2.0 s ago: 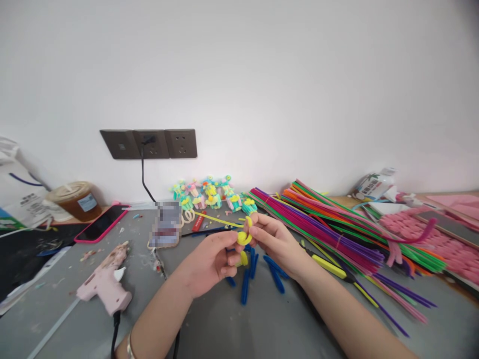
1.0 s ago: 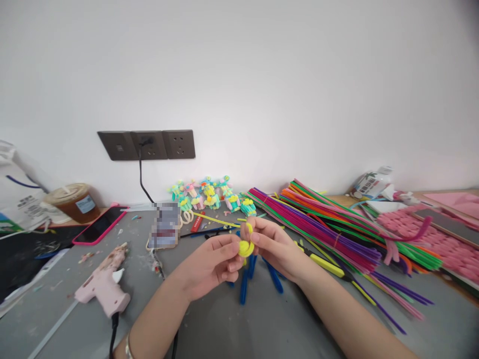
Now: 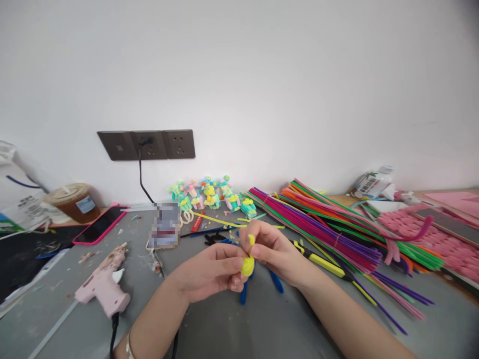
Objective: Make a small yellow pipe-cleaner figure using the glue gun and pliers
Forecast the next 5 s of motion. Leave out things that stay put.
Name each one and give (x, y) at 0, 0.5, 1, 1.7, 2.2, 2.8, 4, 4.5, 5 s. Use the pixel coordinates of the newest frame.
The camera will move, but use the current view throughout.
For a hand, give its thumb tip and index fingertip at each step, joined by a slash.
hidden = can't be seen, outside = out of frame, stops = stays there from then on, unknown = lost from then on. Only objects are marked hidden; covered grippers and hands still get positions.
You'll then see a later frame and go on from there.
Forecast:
small yellow pipe-cleaner coil: (248, 265) (245, 249) (242, 232) (240, 234) (231, 227) (232, 229) (237, 232) (240, 243) (238, 243)
black and yellow pliers: (319, 259) (319, 259) (319, 259) (319, 259) (319, 259) (319, 259) (360, 273) (301, 298) (291, 293)
left hand: (249, 261)/(242, 273) (246, 244)/(239, 259) (241, 232)/(240, 228) (243, 239)/(240, 232) (231, 230)/(230, 225) (234, 233)/(232, 228) (240, 237)/(235, 230) (242, 249)/(239, 238) (242, 249)/(240, 239)
right hand: (250, 247)/(251, 248) (246, 233)/(249, 239) (246, 221)/(249, 229) (245, 223)/(245, 228) (253, 212)/(245, 216) (318, 279)/(319, 255) (352, 287)/(337, 254) (308, 322)/(294, 271) (305, 317)/(292, 271)

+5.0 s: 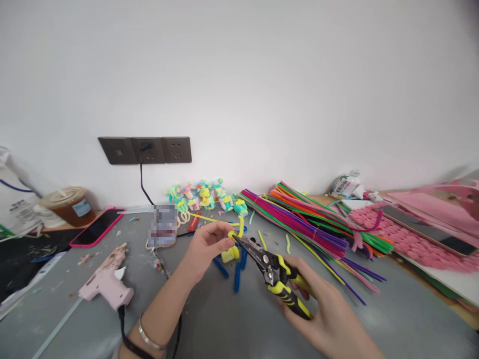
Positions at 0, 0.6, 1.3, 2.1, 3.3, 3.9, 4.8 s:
small yellow pipe-cleaner coil: (233, 236) (234, 235) (235, 234) (228, 228) (239, 231) (235, 255) (230, 258)
yellow pipe-cleaner cylinder body: (231, 255) (231, 255) (231, 255) (231, 255) (231, 255) (227, 239) (220, 227)
black and yellow pliers: (275, 272) (279, 273) (282, 243) stops
left hand: (236, 240)/(234, 233) (239, 239)/(236, 233) (236, 238)/(234, 233) (229, 231)/(226, 226) (231, 233)/(230, 233) (228, 244)/(229, 238) (221, 230)/(220, 224)
right hand: (288, 296)/(278, 259) (292, 298)/(275, 270) (285, 252)/(283, 237) (235, 227)/(229, 229) (240, 231)/(242, 233) (237, 256)/(241, 257) (228, 260)/(228, 262)

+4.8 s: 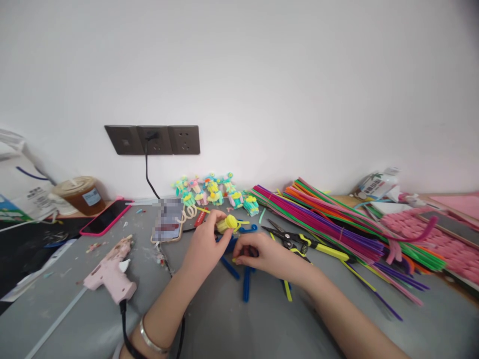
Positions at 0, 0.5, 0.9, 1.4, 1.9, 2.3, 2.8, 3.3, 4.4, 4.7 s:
yellow pipe-cleaner cylinder body: (228, 224) (225, 219) (222, 220) (220, 220) (219, 222) (222, 215) (217, 215) (225, 215) (218, 215) (216, 214)
pink glue gun: (111, 272) (111, 272) (111, 272) (106, 266) (239, 207) (268, 209) (272, 206) (274, 206) (271, 206) (263, 213)
left hand: (229, 228)/(228, 221) (228, 223)/(225, 220) (225, 226)/(219, 217) (223, 224)/(219, 219) (220, 213)/(218, 206) (230, 219)/(218, 224) (231, 221)/(219, 213) (232, 222)/(229, 213) (225, 221)/(221, 217) (221, 220)/(216, 215)
right hand: (236, 261)/(235, 263) (242, 232)/(242, 238) (205, 253)/(207, 265) (116, 291)/(122, 259) (234, 219)/(223, 224) (261, 215)/(249, 214) (267, 211)/(255, 215) (268, 211)/(263, 221) (268, 211)/(256, 218) (260, 216)/(249, 227)

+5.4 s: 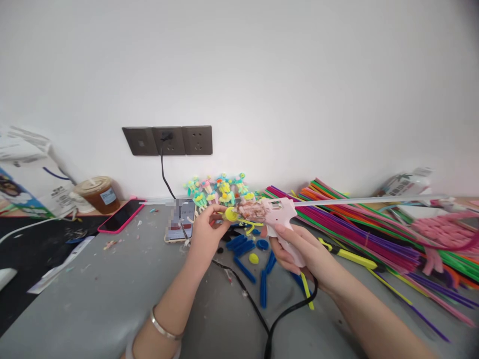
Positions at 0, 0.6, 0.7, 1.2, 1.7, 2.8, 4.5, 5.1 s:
yellow pipe-cleaner cylinder body: (231, 214) (230, 215) (230, 214) (230, 213) (230, 212) (231, 215) (238, 215) (240, 217)
pink glue gun: (277, 216) (277, 217) (278, 216) (278, 216) (277, 217) (282, 215) hidden (134, 266)
left hand: (232, 219)/(228, 214) (233, 218)/(228, 213) (232, 218)/(227, 213) (233, 217)/(227, 212) (231, 217)/(226, 212) (230, 218)/(227, 211) (236, 215)/(233, 211) (246, 223)/(239, 217)
right hand: (273, 222)/(262, 237) (273, 223)/(265, 240) (274, 222)/(265, 239) (275, 224)/(267, 241) (273, 225)/(267, 243) (276, 224)/(276, 238) unknown

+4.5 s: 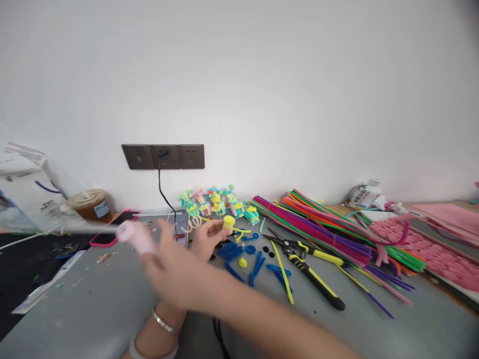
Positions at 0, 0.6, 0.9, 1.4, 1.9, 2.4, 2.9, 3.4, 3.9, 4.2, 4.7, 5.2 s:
small yellow pipe-cleaner coil: (242, 262) (242, 262) (242, 262) (242, 256) (259, 232) (263, 226) (261, 226) (257, 228) (257, 222) (254, 223) stops
yellow pipe-cleaner cylinder body: (229, 223) (231, 224) (232, 224) (235, 224) (239, 228) (240, 228) (241, 228) (240, 228) (243, 231) (247, 236) stops
left hand: (227, 224)/(225, 220) (236, 230)/(230, 225) (237, 229)/(232, 225) (239, 230)/(234, 225) (242, 234)/(237, 227) (242, 234)/(236, 228) (242, 234)/(235, 229) (242, 234)/(235, 229) (245, 237)/(237, 231) (250, 242)/(239, 239) (252, 247)/(238, 244) (256, 246)/(241, 248)

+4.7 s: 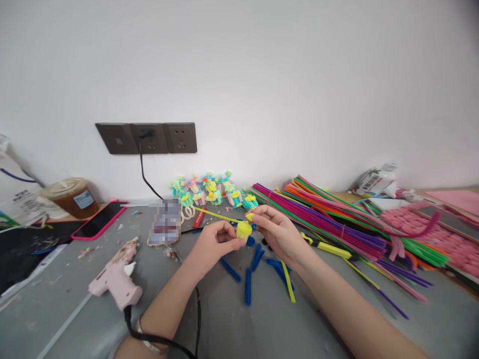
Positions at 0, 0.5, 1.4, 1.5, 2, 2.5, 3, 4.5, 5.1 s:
small yellow pipe-cleaner coil: (250, 216) (250, 215) (246, 222) (246, 222) (247, 222) (248, 226) (249, 224) (247, 228) (248, 224)
left hand: (249, 242)/(234, 239) (254, 242)/(236, 243) (253, 243)/(239, 244) (254, 244)/(239, 244) (254, 243)/(238, 244) (253, 245)/(238, 244) (252, 243)/(238, 243) (248, 244)/(237, 233) (248, 240)/(240, 228)
right hand: (252, 215)/(254, 215) (253, 214)/(252, 212) (247, 220)/(248, 219) (247, 220)/(248, 220) (249, 219)/(246, 220) (249, 223)/(248, 226) (251, 220)/(248, 220) (249, 225)/(250, 227) (252, 218)/(250, 217)

